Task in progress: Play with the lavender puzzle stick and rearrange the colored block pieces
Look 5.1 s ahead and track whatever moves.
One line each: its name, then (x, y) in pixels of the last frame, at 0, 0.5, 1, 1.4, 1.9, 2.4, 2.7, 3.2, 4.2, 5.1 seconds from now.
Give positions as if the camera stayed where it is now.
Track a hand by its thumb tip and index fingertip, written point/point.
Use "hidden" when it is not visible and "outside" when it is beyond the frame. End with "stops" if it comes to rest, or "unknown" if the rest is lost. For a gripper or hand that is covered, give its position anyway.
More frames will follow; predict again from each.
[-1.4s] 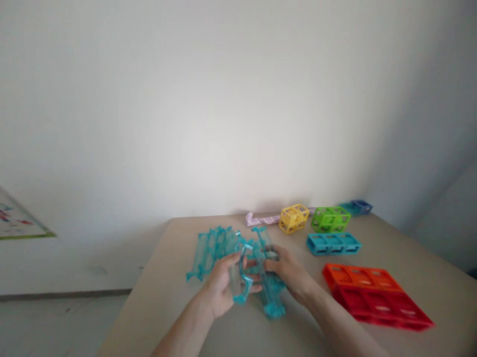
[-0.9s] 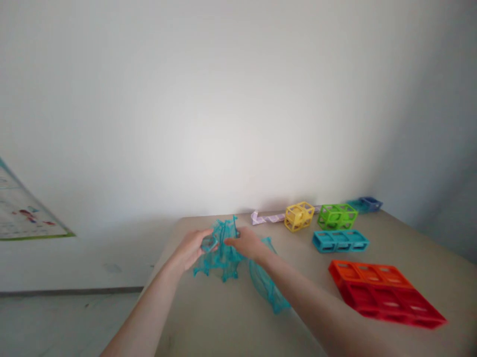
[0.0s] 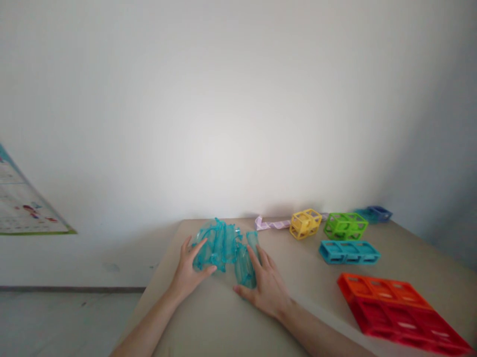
pile of translucent teal track pieces: (220, 246) (222, 232) stops
translucent teal track piece: (246, 262) (240, 237) (245, 241) stops
red, orange and blue cube row: (357, 287) (357, 287) (357, 287) (357, 287) (348, 275) (345, 267) (330, 257) (328, 256) (324, 267) (312, 282)
red, orange and blue cube row: (381, 290) (381, 290) (381, 290) (381, 290) (365, 274) (360, 265) (346, 256) (342, 253) (342, 268) (332, 283)
red, orange and blue cube row: (405, 294) (405, 294) (405, 294) (405, 294) (390, 278) (382, 268) (366, 257) (361, 254) (364, 271) (354, 287)
yellow cube block: (306, 223) (306, 223) (306, 223) (306, 223) (306, 223) (306, 223) (306, 223) (307, 223) (307, 235) (295, 243)
green cube block: (346, 226) (346, 226) (346, 226) (346, 226) (346, 226) (346, 226) (346, 226) (343, 224) (345, 238) (333, 248)
left hand: (212, 264)/(206, 239) (212, 247)/(207, 226) (200, 237)/(192, 224) (208, 295)/(197, 266) outside/(261, 304) (324, 309)/(304, 264) (333, 275)/(319, 247) (302, 233)/(299, 224) (300, 243)/(296, 231) (279, 250)/(274, 243)
right hand: (238, 287)/(249, 245) (231, 252)/(246, 226) (250, 251)/(262, 233) (281, 323)/(281, 288) (349, 298)/(370, 275) (423, 284)/(406, 268) (405, 260)/(372, 250) (374, 227)/(352, 224) (357, 241)/(350, 237) (347, 243)/(347, 239)

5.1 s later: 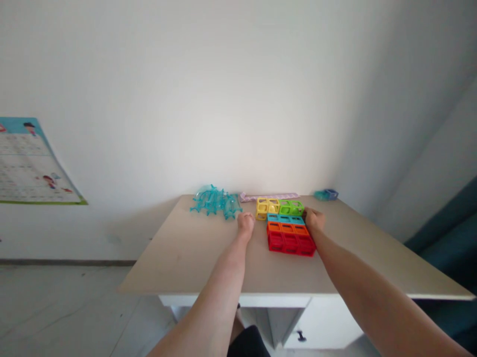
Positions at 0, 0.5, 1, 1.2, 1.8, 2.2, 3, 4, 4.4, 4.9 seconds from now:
red, orange and blue cube row: (274, 228) (273, 227) (257, 239) (257, 239) (257, 237) (257, 235) (247, 230) stops
red, orange and blue cube row: (287, 229) (285, 229) (271, 239) (271, 239) (271, 239) (270, 237) (257, 241) (251, 244) stops
red, orange and blue cube row: (300, 231) (298, 230) (286, 240) (286, 240) (286, 241) (284, 240) (270, 254) hidden hidden hidden
yellow cube block: (268, 208) (265, 207) (248, 212) (249, 214) (250, 212) (258, 212) (269, 208) (262, 208) (257, 208) (259, 211)
green cube block: (291, 208) (289, 206) (272, 211) (272, 212) (274, 210) (280, 209) (286, 205) (280, 204) (276, 203) (282, 202)
left hand: (255, 210)/(252, 207) (249, 220)/(247, 210) (243, 215)/(240, 216) (241, 213)/(239, 218) (253, 226)/(241, 212) (252, 227)/(247, 211) (249, 224)/(254, 222) (258, 214)/(266, 196) (254, 214)/(261, 196) (256, 219)/(265, 197)
right hand: (302, 207)/(303, 206) (298, 206)/(300, 204) (281, 205)/(284, 216) (282, 204)/(277, 207) (274, 217)/(273, 205) (281, 214)/(279, 205) (281, 210)/(275, 200) (267, 212)/(265, 198) (265, 212)/(264, 198) (269, 211)/(264, 198)

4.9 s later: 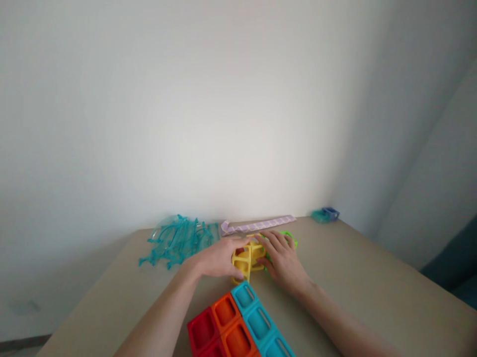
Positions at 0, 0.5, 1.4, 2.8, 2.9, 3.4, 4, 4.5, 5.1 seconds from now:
red, orange and blue cube row: (225, 313) (225, 313) (225, 313) (202, 311) (202, 313) (205, 315) (217, 309) stops
red, orange and blue cube row: (238, 342) (238, 342) (238, 342) (204, 344) (205, 345) (205, 348) (213, 337) stops
yellow cube block: (247, 260) (268, 250) (298, 247) (312, 249) (310, 250) (303, 253) (295, 256) (294, 250) (303, 249)
green cube block: (282, 245) (285, 248) (276, 248) (283, 255) (279, 257) (272, 259) (265, 257) (263, 259) (286, 250)
yellow and green cube pair: hidden hidden hidden hidden hidden hidden (252, 256) (247, 248) (247, 271)
left hand: (243, 277)/(255, 234) (277, 272)/(275, 220) (248, 262)/(256, 239) (215, 298)/(219, 306) (217, 297)/(215, 309) (221, 290)/(203, 316) (258, 267)/(253, 250) (249, 239)/(252, 235) (253, 281)/(253, 256)
right hand: (261, 256)/(254, 235) (271, 264)/(276, 233) (294, 245)/(293, 223) (272, 246)/(267, 234) (268, 249)/(264, 237) (260, 258)/(260, 240) (248, 267)/(257, 234) (251, 266)/(258, 232) (260, 289)/(252, 252)

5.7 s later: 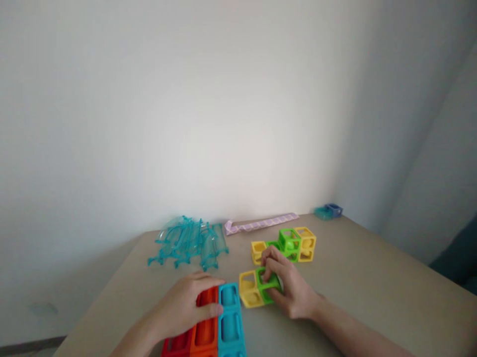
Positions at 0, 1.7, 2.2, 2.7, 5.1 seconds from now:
red, orange and blue cube row: (206, 332) hidden (250, 332) (245, 327) (245, 327)
yellow cube block: (306, 244) (306, 244) (306, 244) (304, 250) (292, 249)
green cube block: (290, 245) (290, 245) (290, 245) (285, 250) (272, 249)
yellow and green cube pair: (267, 251) (267, 251) (267, 251) (267, 251) (187, 328)

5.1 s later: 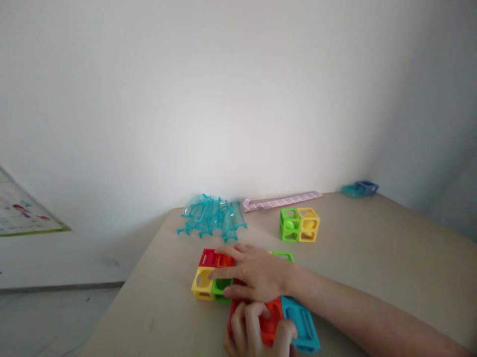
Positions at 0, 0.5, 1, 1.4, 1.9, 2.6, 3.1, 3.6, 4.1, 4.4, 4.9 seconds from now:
red, orange and blue cube row: hidden hidden (212, 318) (199, 308) stops
yellow cube block: (309, 224) (309, 224) (309, 224) (309, 224) (303, 221) (221, 271) (209, 302) (204, 272) (230, 279) (240, 327) (234, 339)
green cube block: (290, 224) (290, 224) (290, 224) (289, 223) (287, 221) (216, 254) (202, 275) (190, 254) (209, 270) (211, 318) (211, 342)
yellow and green cube pair: (212, 285) (206, 277) stops
yellow and green cube pair: hidden hidden hidden hidden hidden hidden (243, 254) (273, 317) (272, 299) stops
right hand: (227, 297)/(209, 279) (229, 289)/(210, 276) (233, 285)/(211, 271) (280, 231)/(263, 212) (304, 221)/(300, 215) (235, 260)/(233, 244) (229, 244)/(233, 260) (271, 329)/(278, 336) (242, 309)/(237, 263) (228, 335)/(230, 318) (225, 326)/(223, 316)

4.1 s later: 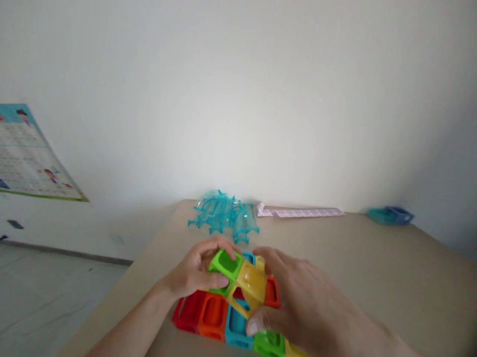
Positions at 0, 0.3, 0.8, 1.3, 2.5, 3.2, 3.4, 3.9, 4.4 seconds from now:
yellow cube block: (250, 287) (258, 343) (242, 351) (250, 341) stops
green cube block: (225, 271) (225, 324) (217, 348) (220, 336) stops
left hand: (227, 285)/(233, 261) (211, 268)/(234, 259) (216, 237)/(218, 244) (201, 230)/(203, 238) (191, 238)/(188, 253) (210, 227)/(206, 239) (215, 233)/(214, 241) (216, 237)/(210, 249) (217, 239)/(214, 248)
right hand: (256, 321)/(253, 270) (242, 347)/(244, 329) (233, 334)/(233, 323) (278, 236)/(281, 253) (296, 245)/(297, 242) (276, 252)/(273, 245) (275, 249)/(273, 247) (280, 235)/(277, 235) (271, 248)/(268, 253)

